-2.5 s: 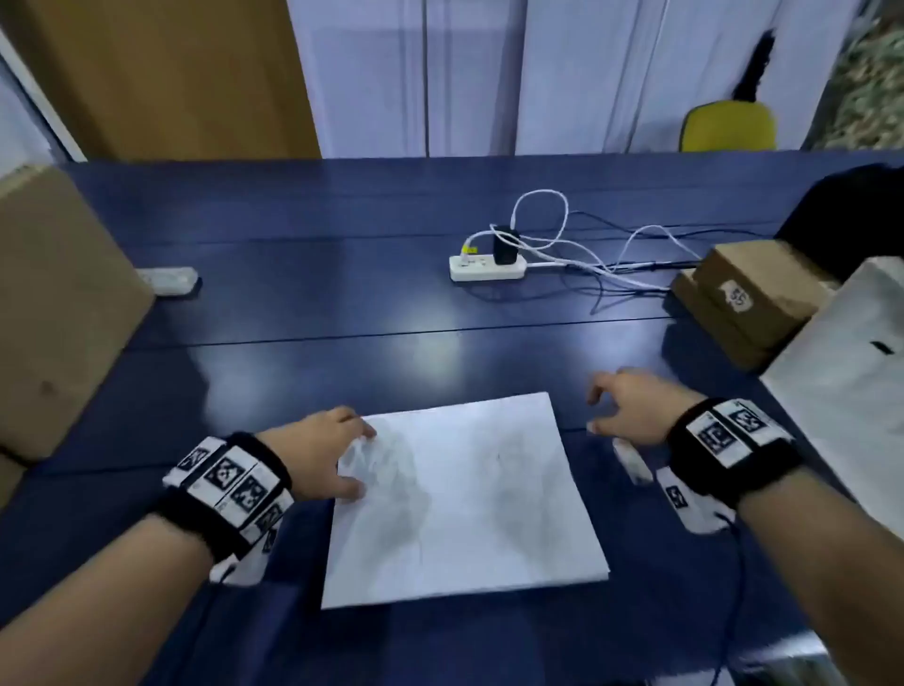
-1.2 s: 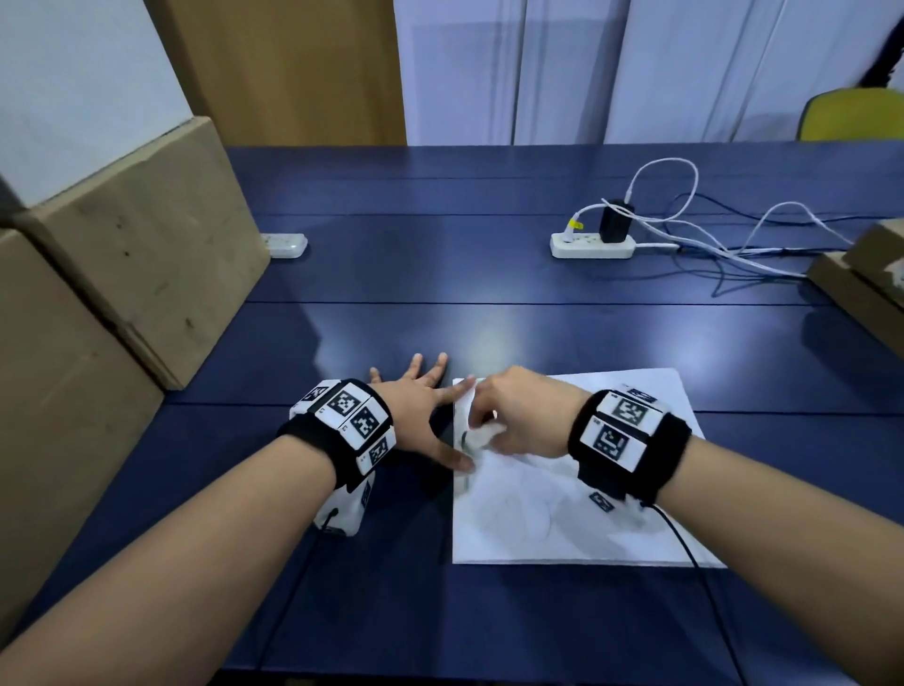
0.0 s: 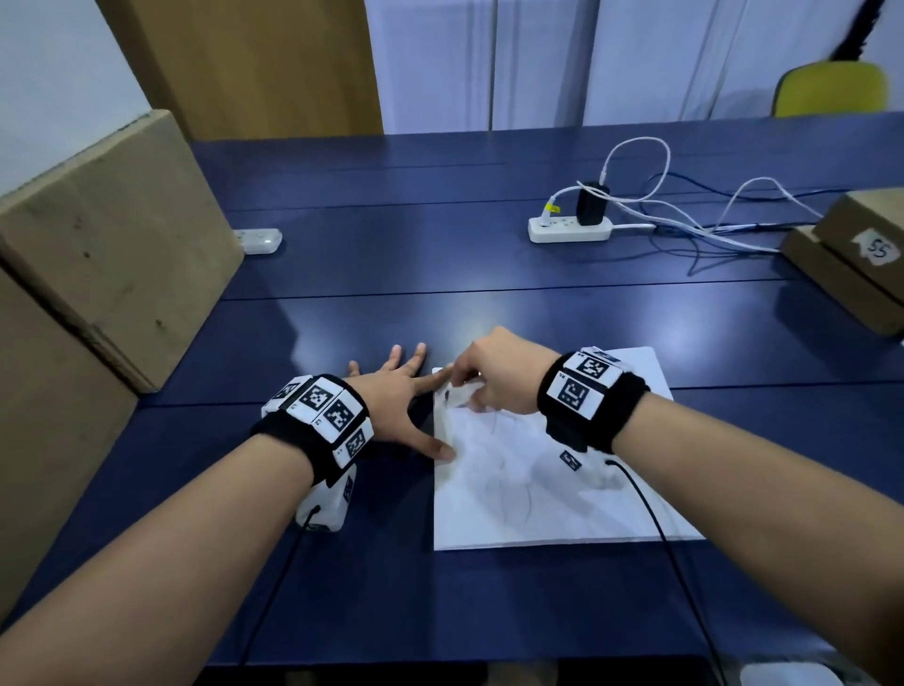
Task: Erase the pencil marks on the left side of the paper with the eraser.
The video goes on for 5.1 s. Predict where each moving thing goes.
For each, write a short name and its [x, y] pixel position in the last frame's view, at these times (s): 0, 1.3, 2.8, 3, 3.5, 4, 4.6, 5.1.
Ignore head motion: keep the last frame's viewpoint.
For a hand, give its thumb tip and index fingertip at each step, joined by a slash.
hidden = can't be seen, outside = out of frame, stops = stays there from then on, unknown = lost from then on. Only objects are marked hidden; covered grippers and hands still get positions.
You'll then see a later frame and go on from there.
white eraser: [462, 395] [461, 399] [468, 412] [470, 374] [474, 379] [465, 399] [474, 422] [473, 416]
right hand: [474, 402]/[454, 384] [467, 396]/[461, 392] [464, 411]/[472, 407] [465, 374]/[469, 372] [471, 379]/[475, 378] [468, 395]/[468, 395] [475, 416]/[475, 415] [476, 409]/[477, 408]

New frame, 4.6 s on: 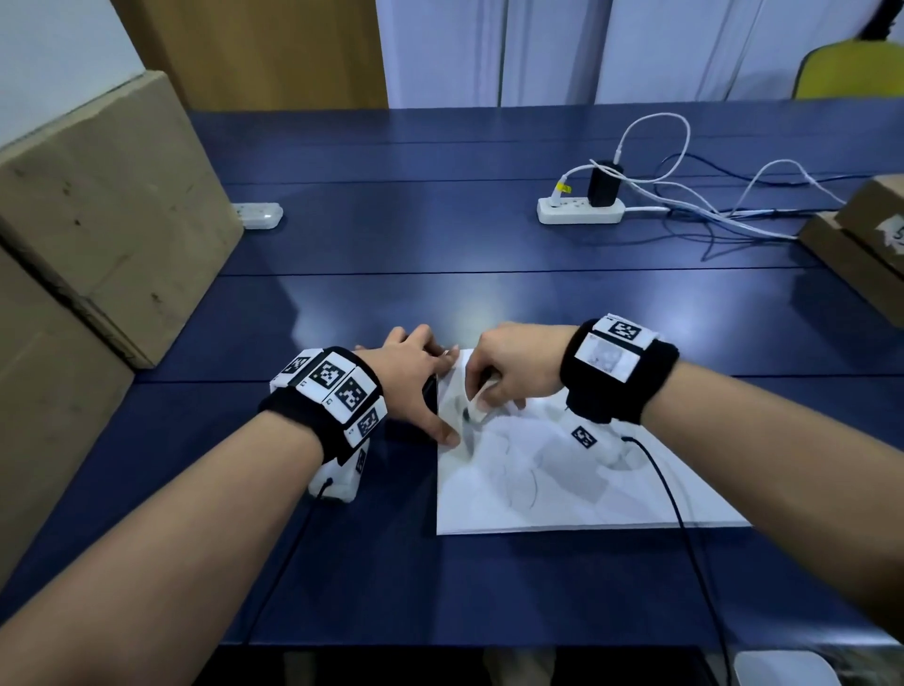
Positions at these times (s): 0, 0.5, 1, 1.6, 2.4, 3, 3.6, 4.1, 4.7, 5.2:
white eraser: [479, 406] [478, 399] [482, 380] [486, 354] [485, 395] [485, 351] [488, 363] [491, 365] [495, 418] [498, 414]
right hand: [480, 399]/[480, 399] [481, 393]/[481, 392] [483, 377]/[487, 375] [481, 353]/[490, 351] [486, 394]/[492, 388] [478, 356]/[488, 354] [484, 365]/[493, 365] [485, 370]/[494, 367] [493, 419]/[496, 414] [497, 412]/[499, 408]

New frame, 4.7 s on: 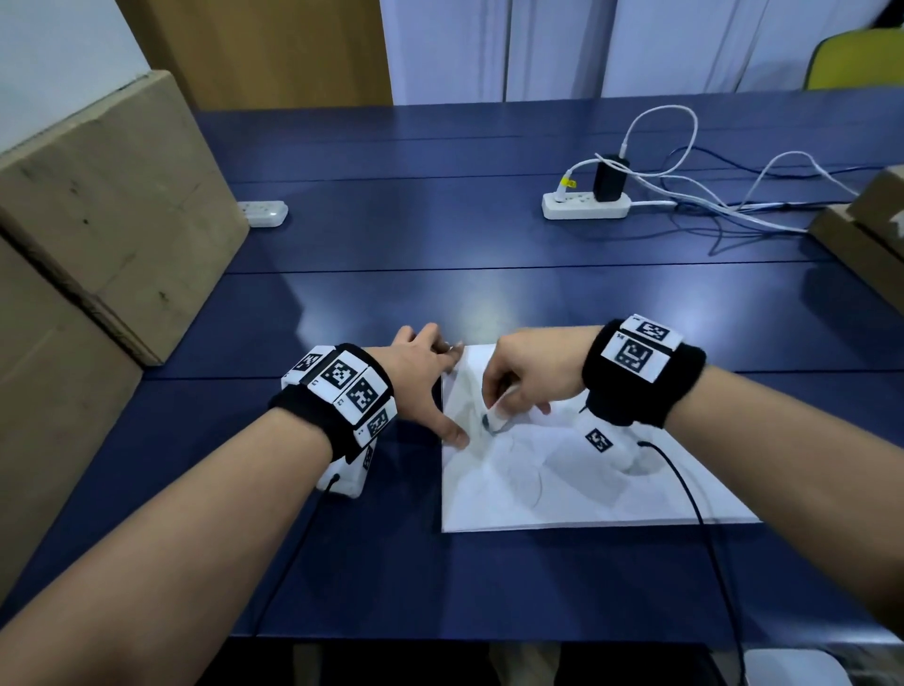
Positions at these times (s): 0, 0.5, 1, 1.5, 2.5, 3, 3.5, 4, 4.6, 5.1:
white eraser: [499, 414] [501, 410] [508, 421] [505, 410] [507, 399] [505, 392] [504, 376] [506, 373] [510, 340] [510, 346]
right hand: [496, 415]/[500, 410] [501, 408]/[502, 404] [507, 425]/[508, 416] [503, 414]/[509, 407] [502, 402]/[511, 396] [500, 396]/[510, 389] [498, 382]/[510, 376] [499, 380]/[513, 373] [500, 346]/[516, 345] [501, 353]/[517, 353]

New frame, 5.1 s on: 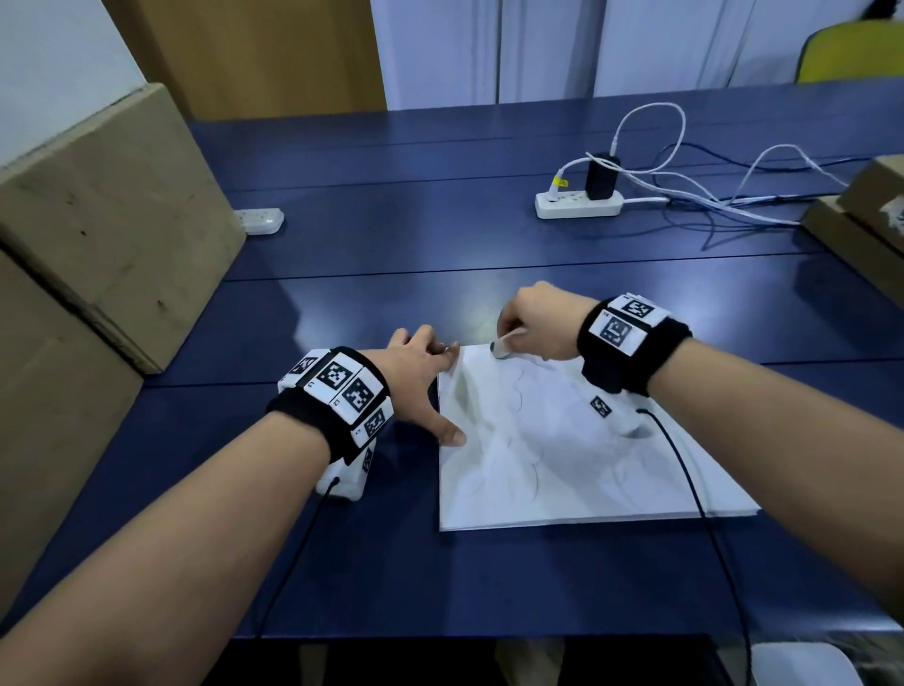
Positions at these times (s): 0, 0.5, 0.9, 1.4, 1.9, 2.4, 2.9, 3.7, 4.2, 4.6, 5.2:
white eraser: [504, 344] [503, 346] [505, 343] [504, 341] [504, 345] [506, 356] [504, 364] [509, 342] [514, 345] [518, 347] [521, 361]
left hand: [462, 442]/[452, 348] [462, 441]/[470, 351] stops
right hand: [495, 351]/[511, 350] [494, 351]/[508, 349] [497, 348]/[511, 348] [495, 347]/[510, 346] [496, 349]/[507, 347] [500, 363]/[510, 360] [498, 369]/[509, 368] [503, 345]/[513, 343] [505, 352]/[520, 351] [508, 355]/[519, 351] [512, 366]/[524, 365]

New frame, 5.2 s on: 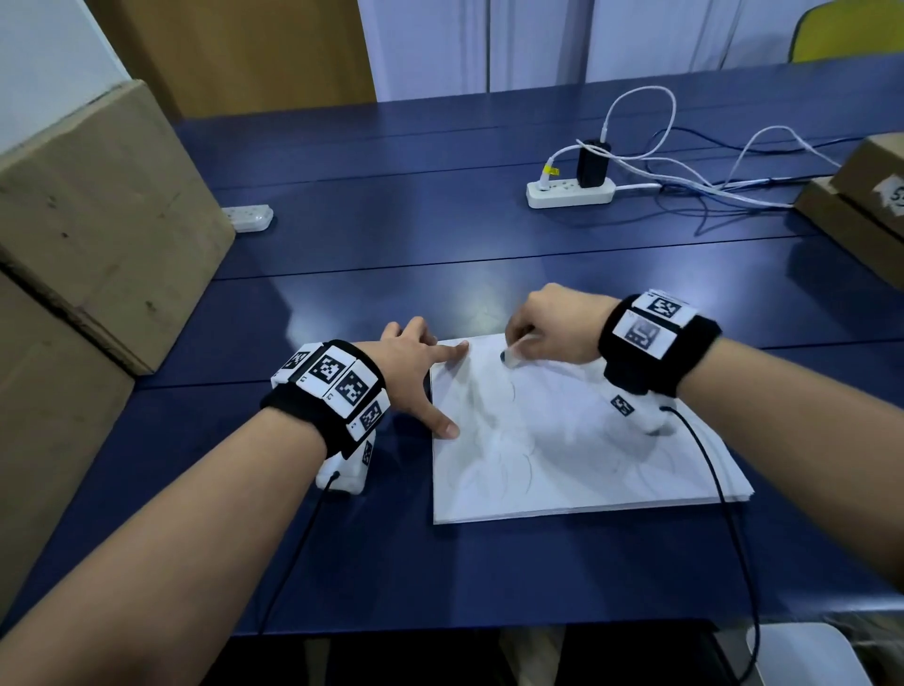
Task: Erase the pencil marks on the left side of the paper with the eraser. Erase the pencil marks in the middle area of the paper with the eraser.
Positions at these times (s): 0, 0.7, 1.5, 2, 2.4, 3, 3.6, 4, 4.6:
white eraser: [513, 354] [515, 378] [521, 390] [519, 396] [515, 389] [512, 383] [516, 343] [517, 384] [469, 447]
left hand: [455, 436]/[462, 346] [454, 436]/[461, 345] [455, 437]/[462, 345] [454, 436]/[461, 346] [455, 437]/[460, 346] [455, 436]/[462, 344] [455, 437]/[460, 347] [457, 435]/[460, 344] [439, 523]/[443, 384]
right hand: [504, 359]/[516, 357] [507, 383]/[516, 378] [514, 390]/[523, 389] [516, 395]/[525, 396] [508, 394]/[516, 391] [508, 387]/[511, 383] [507, 350]/[517, 346] [518, 384]/[530, 394] [464, 446]/[470, 445]

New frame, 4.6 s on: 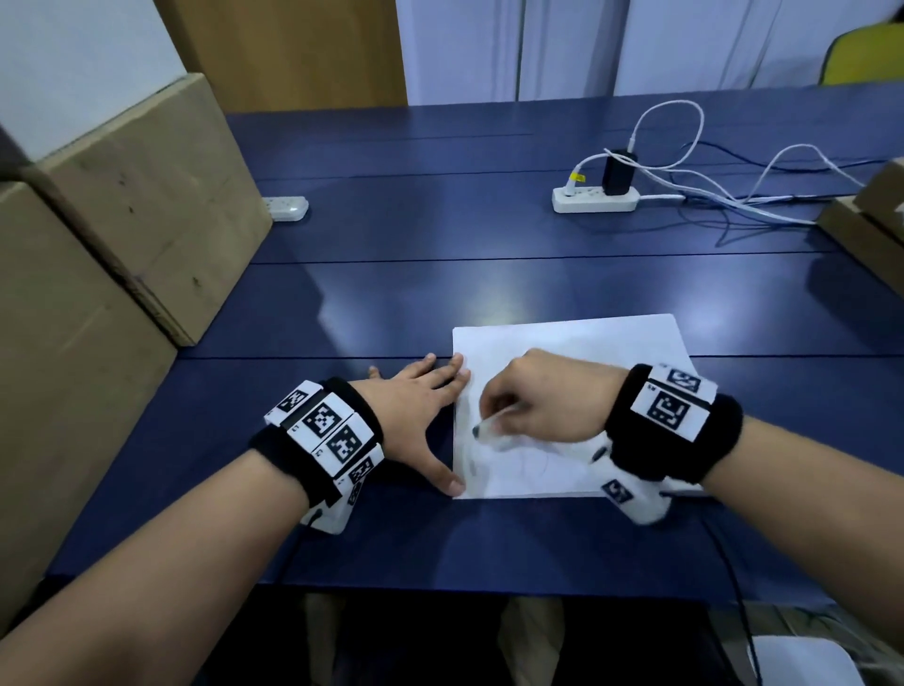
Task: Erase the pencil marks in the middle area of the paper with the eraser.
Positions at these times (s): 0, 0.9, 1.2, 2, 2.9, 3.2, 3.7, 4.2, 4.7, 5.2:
white eraser: [490, 427] [472, 471] [475, 418] [484, 401] [482, 411] [484, 473] [489, 472] [493, 451] [498, 423] [500, 403]
right hand: [486, 425]/[491, 426] [474, 470]/[475, 477] [479, 409]/[487, 417] [485, 398]/[502, 404] [484, 404]/[492, 411] [484, 470]/[481, 476] [487, 470]/[489, 475] [494, 444]/[496, 448] [498, 421]/[506, 426] [496, 406]/[511, 407]

